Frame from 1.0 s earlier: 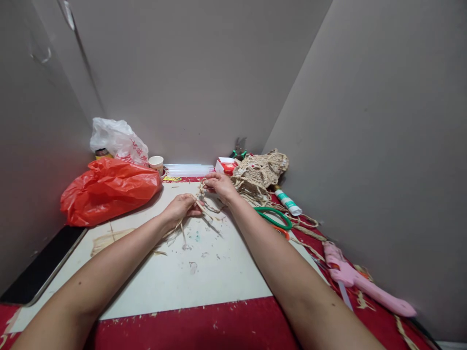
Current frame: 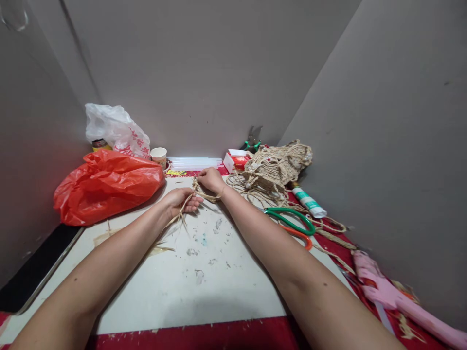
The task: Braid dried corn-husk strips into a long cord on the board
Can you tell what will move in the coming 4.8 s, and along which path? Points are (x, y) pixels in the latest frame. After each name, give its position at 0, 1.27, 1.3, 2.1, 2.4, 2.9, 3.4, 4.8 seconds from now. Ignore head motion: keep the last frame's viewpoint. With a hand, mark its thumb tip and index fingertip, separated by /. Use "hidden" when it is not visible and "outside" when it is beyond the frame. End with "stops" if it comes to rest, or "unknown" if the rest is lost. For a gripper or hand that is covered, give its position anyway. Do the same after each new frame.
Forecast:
right hand: (198, 179)/(198, 180) (196, 197)/(202, 201) (196, 197)/(202, 202) (200, 195)/(206, 202) (201, 197)/(206, 200) (201, 197)/(205, 201) (201, 199)/(210, 198) (202, 199)/(204, 205)

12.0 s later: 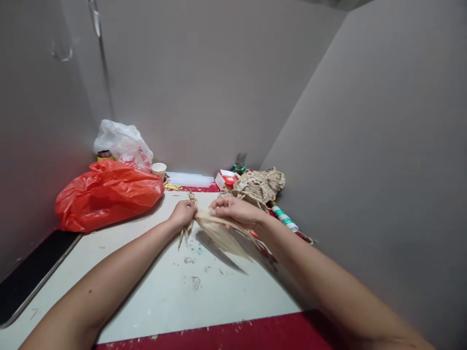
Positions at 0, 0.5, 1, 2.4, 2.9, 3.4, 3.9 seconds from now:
wide dried corn husk: (219, 231) (205, 234) (205, 231) (202, 238) (202, 236) (205, 234) (203, 242)
right hand: (211, 211)/(211, 211) (203, 214)/(202, 213) (200, 217)/(200, 219) (203, 212)/(202, 215) (203, 217)/(199, 211) (202, 215)/(206, 217) (197, 215)/(202, 219)

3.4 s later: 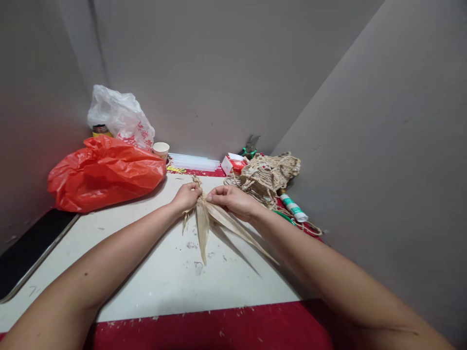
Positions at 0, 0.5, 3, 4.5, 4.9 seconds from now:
wide dried corn husk: (209, 220) (206, 227) (124, 194) stops
left hand: (203, 190)/(200, 194) (202, 188)/(200, 193) (199, 180)/(205, 187) (203, 190)/(204, 191) (204, 189)/(204, 191)
right hand: (206, 199)/(210, 202) (201, 199)/(206, 204) (184, 169)/(191, 179) (208, 193)/(210, 195) (211, 180)/(213, 181)

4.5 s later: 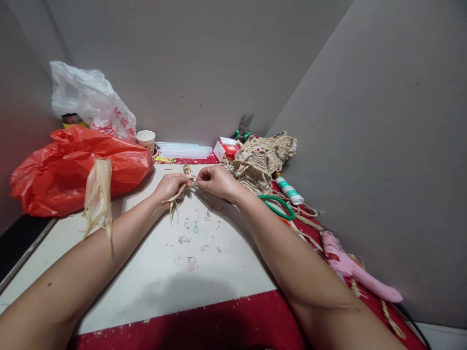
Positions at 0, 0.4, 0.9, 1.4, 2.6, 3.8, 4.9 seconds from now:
left hand: (191, 181)/(192, 182) (193, 180)/(192, 183) (193, 182)/(193, 184) (194, 183)/(192, 187) (193, 184)/(191, 181) (192, 185)/(193, 186) (197, 208)/(197, 206)
right hand: (198, 184)/(200, 186) (200, 169)/(202, 170) (193, 176)/(199, 178) (194, 183)/(197, 181) (198, 171)/(198, 173) (193, 182)/(195, 187) (189, 190)/(193, 190)

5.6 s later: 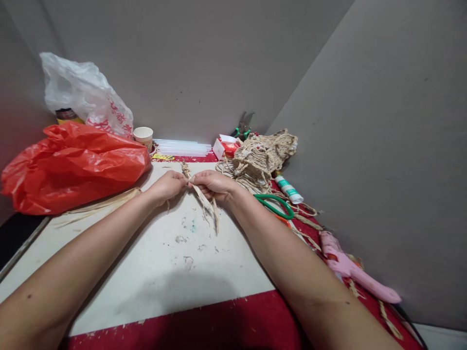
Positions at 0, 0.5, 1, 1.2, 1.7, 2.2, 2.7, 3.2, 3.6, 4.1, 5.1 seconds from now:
left hand: (192, 184)/(189, 190) (192, 184)/(188, 188) (189, 184)/(188, 188) (190, 184)/(183, 185) (189, 180)/(184, 182) (192, 182)/(187, 186) (187, 187)/(184, 190) (188, 196)/(188, 197) (193, 199)/(185, 203) (191, 184)/(190, 188) (189, 185)/(187, 188)
right hand: (189, 182)/(192, 185) (193, 186)/(195, 192) (194, 186)/(196, 193) (187, 191)/(189, 198) (197, 171)/(200, 183) (183, 175)/(191, 189) (186, 182)/(191, 186) (184, 184)/(197, 186) (187, 185)/(197, 184) (190, 183)/(192, 186) (189, 188)/(188, 199)

